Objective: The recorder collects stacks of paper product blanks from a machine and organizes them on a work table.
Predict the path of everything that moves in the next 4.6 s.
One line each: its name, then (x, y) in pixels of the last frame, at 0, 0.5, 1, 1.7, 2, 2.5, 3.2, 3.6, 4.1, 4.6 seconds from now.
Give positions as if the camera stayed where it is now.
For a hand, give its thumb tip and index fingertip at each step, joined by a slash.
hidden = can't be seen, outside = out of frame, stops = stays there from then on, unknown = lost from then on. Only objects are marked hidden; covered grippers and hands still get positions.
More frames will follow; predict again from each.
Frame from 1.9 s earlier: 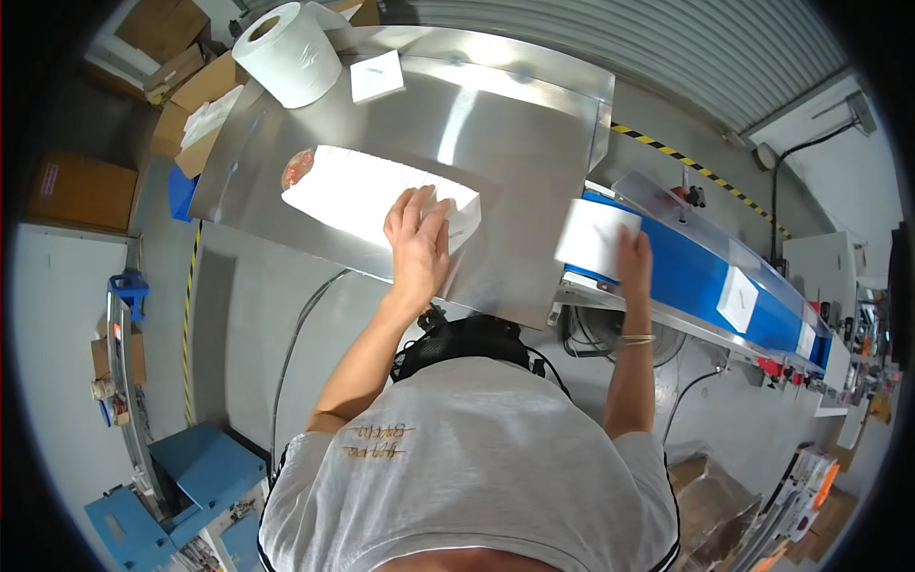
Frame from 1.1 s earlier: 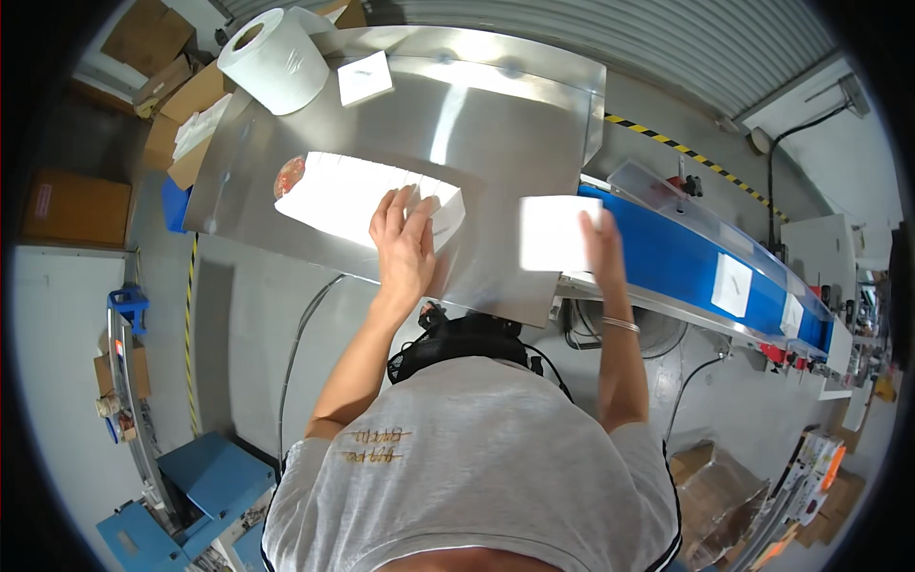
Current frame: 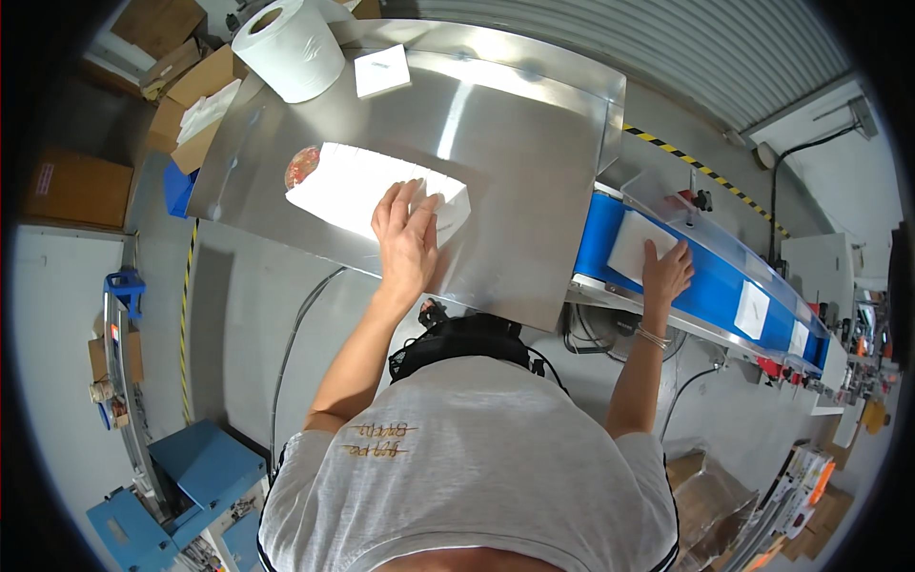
white napkin stack: (643, 250) (718, 283) (718, 283) (718, 283) (718, 283) (718, 283) hidden hidden hidden hidden
white napkin stack: hidden (499, 221) (654, 252) (790, 330) (790, 330) (790, 330) (790, 330) (790, 330) (790, 330) hidden
white napkin stack: hidden hidden hidden (607, 231) (766, 315) stops
white napkin stack: hidden hidden hidden hidden (429, 205) (553, 227) (689, 272) stops
white napkin stack: hidden hidden hidden hidden hidden hidden (370, 211) (576, 225) (806, 333) (806, 333)
white napkin stack: hidden hidden hidden hidden hidden hidden hidden hidden (334, 197) (586, 226)
left hand: (427, 221)/(435, 199) (427, 219)/(424, 192) (417, 220)/(426, 199) (402, 214)/(410, 191) (405, 217)/(416, 198) (388, 208)/(393, 185) (396, 206)/(395, 183) (377, 205)/(385, 184) (393, 213)/(400, 193) (369, 201)/(375, 178)
right hand: (653, 239)/(673, 239) (490, 221)/(490, 205) (620, 224)/(640, 212) (628, 231)/(637, 238) (545, 214)/(553, 186) (581, 218)/(578, 217) (447, 216)/(447, 189) (604, 220)/(612, 223) (441, 212)/(444, 177) (612, 227)/(628, 224)

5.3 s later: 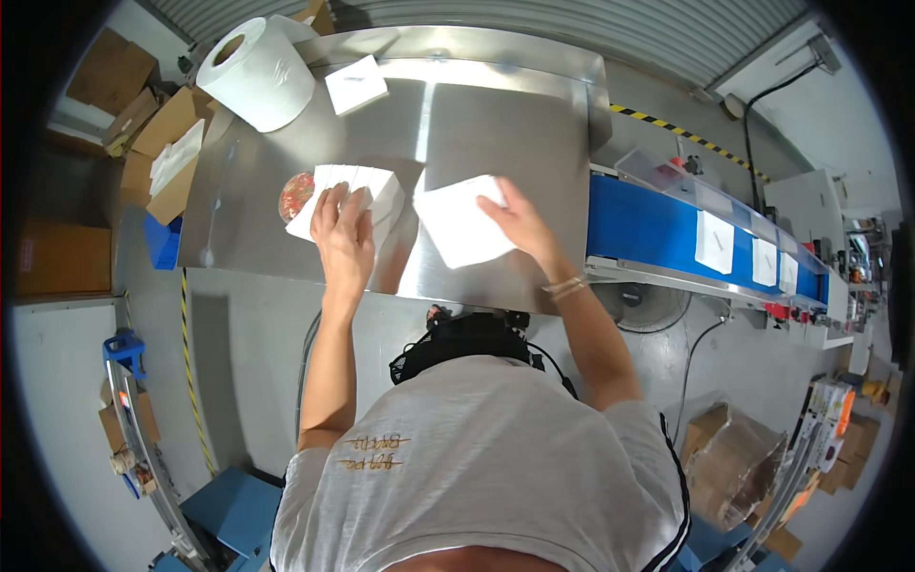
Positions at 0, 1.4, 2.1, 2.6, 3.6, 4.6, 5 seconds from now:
white napkin stack: (465, 220) (739, 251) (739, 251) (739, 251) (739, 251) hidden hidden
white napkin stack: hidden (277, 183) (350, 182) (625, 210) (798, 270) stops
white napkin stack: hidden hidden hidden hidden (328, 201) (821, 276) (821, 276)
white napkin stack: hidden hidden hidden hidden hidden (354, 199) (473, 201)
left hand: (365, 217)/(361, 189) (369, 227)/(380, 200) (379, 207)/(368, 195) (343, 218)/(348, 194) (365, 205)/(350, 183) (360, 219)/(359, 202) (328, 213)/(319, 179)
right hand: (481, 201)/(487, 191) (405, 198)/(399, 172) (415, 209)/(411, 187) (644, 210)/(654, 207) (410, 205)/(411, 189) (397, 203)/(384, 172) (493, 188)/(497, 185)

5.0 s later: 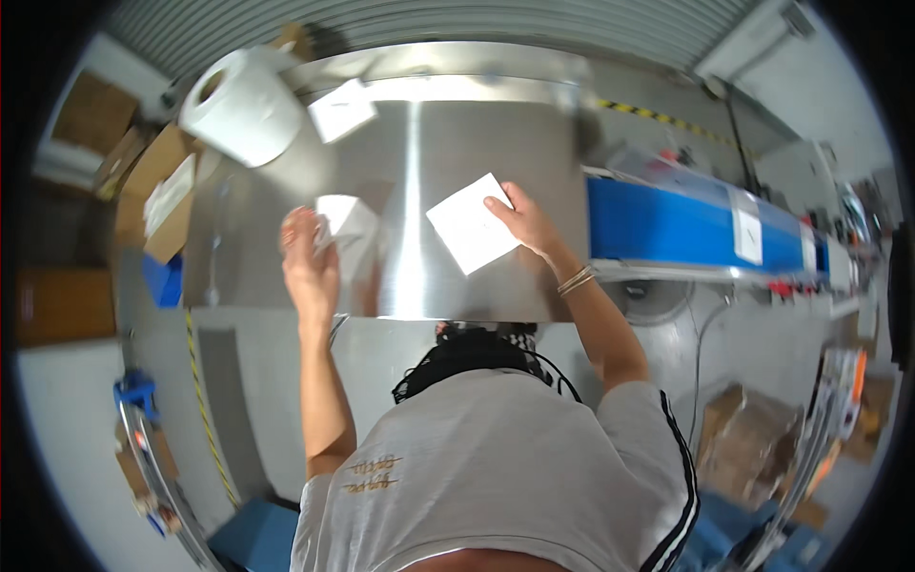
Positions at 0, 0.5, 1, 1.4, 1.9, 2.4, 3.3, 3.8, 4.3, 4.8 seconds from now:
white napkin stack: (473, 223) (691, 225) (759, 242) (759, 242) (759, 242) (759, 242) hidden hidden hidden hidden
white napkin stack: (355, 229) (547, 245) (543, 240) (536, 239) (551, 252) (697, 225) (792, 253) (792, 253) hidden hidden
white napkin stack: (335, 219) (583, 236) (580, 241) (579, 242) (572, 232) (684, 256) (778, 250) (827, 315) (827, 315) hidden
left hand: (327, 245)/(315, 213) (496, 268)/(506, 240) (494, 272)/(509, 245) (491, 275)/(510, 249) (485, 263)/(492, 243) (555, 265)/(579, 247) (594, 245)/(593, 235) (576, 283)/(580, 275) (580, 298)/(600, 276) (578, 345)/(597, 320)
right hand: (489, 203)/(492, 199) (700, 213)/(715, 214) (550, 247)/(552, 215) (536, 251)/(535, 223) (555, 242)/(553, 234) (714, 217)/(732, 211) (726, 217)/(731, 215) (660, 340)/(658, 341) (493, 376)/(494, 372) (458, 438)/(456, 434)

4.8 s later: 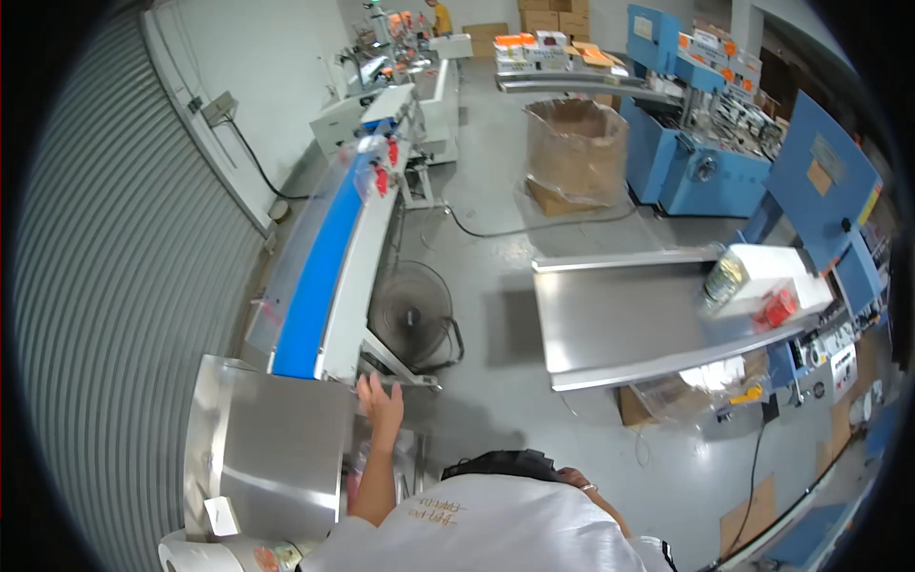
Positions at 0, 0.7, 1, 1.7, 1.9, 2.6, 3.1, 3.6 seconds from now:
left hand: (396, 386)/(373, 372) (666, 360)/(661, 334) (681, 354)/(680, 337) (671, 343)/(653, 327) (665, 346)/(647, 331) (661, 343)/(649, 328) (671, 341)/(673, 322) (673, 338)/(672, 323)
right hand: (551, 477)/(551, 478) (651, 521)/(649, 520) (669, 485)/(667, 486) (735, 319)/(734, 320) (729, 320)/(729, 321) stops

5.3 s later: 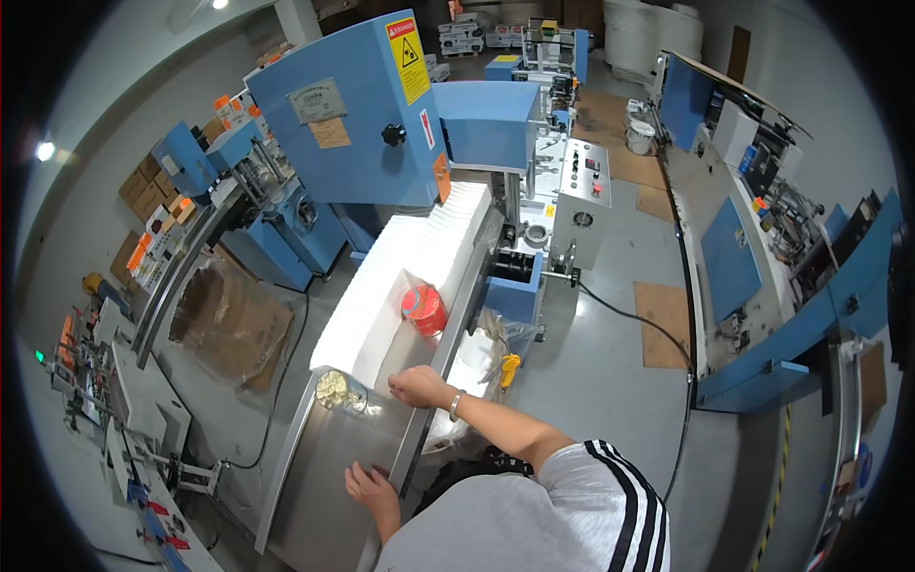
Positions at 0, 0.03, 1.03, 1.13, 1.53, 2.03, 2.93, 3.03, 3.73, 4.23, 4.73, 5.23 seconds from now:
gold-topped can: (339, 390) (339, 390) (339, 390) (339, 390) (339, 390) (339, 390) (339, 390) (339, 390) (338, 397) (370, 445) stops
long row of white napkins: (372, 293) (372, 293) (372, 293) (372, 293) (372, 293) (372, 293) (372, 293) (372, 293) (372, 293) (372, 293) (370, 309) (372, 314)
left hand: (373, 474)/(352, 464) (373, 474)/(353, 464) (374, 470)/(356, 459) (375, 470)/(356, 459) (377, 468)/(357, 458) (379, 473)/(360, 464) (395, 467)/(371, 460) (392, 466)/(371, 460) (366, 395)/(321, 389) (384, 429)/(369, 418) (329, 369)/(338, 373) (343, 362)/(332, 376)
right hand: (394, 391)/(401, 389) (394, 391)/(401, 389) (396, 387)/(401, 385) (396, 387)/(401, 385) (396, 386)/(403, 385) (392, 390)/(399, 387) (406, 385)/(413, 381) (403, 383)/(412, 382) (350, 379)/(335, 373) (351, 378)/(331, 368) (384, 298)/(376, 287) (399, 227)/(401, 225)

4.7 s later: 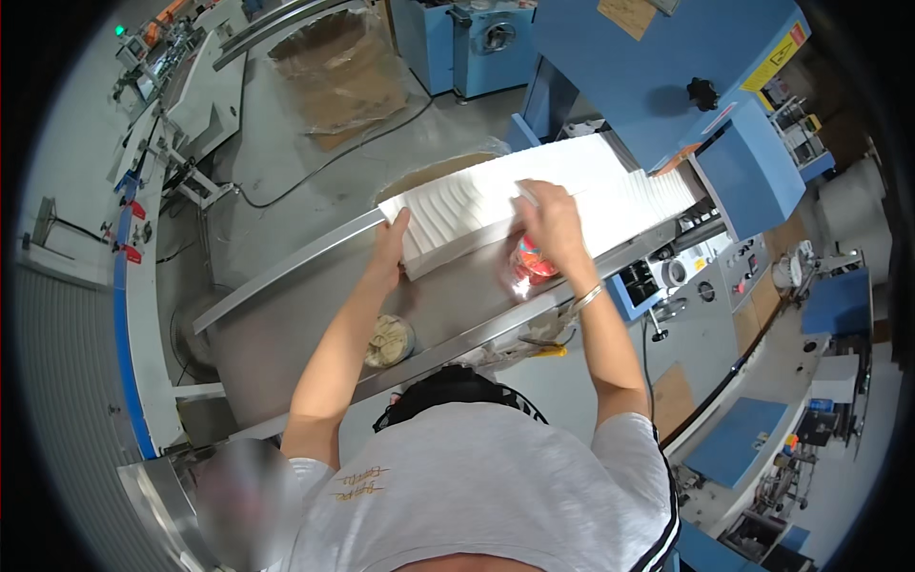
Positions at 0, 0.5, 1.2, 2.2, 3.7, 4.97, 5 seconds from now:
long row of white napkins: (497, 196) (490, 194) (496, 195) (491, 197) (425, 225) (400, 266) (397, 266)
left hand: (403, 210)/(407, 216) (422, 216)/(398, 213) (431, 213)/(410, 211) (431, 214)/(397, 216) (357, 240)/(349, 230) (335, 273)/(328, 253) (335, 272)/(328, 251)
right hand: (522, 202)/(525, 184) (585, 142)/(589, 142) (593, 144)/(594, 143) (557, 157)/(578, 159) (487, 172)/(510, 176) (477, 257)/(502, 240) (469, 262)/(494, 240)

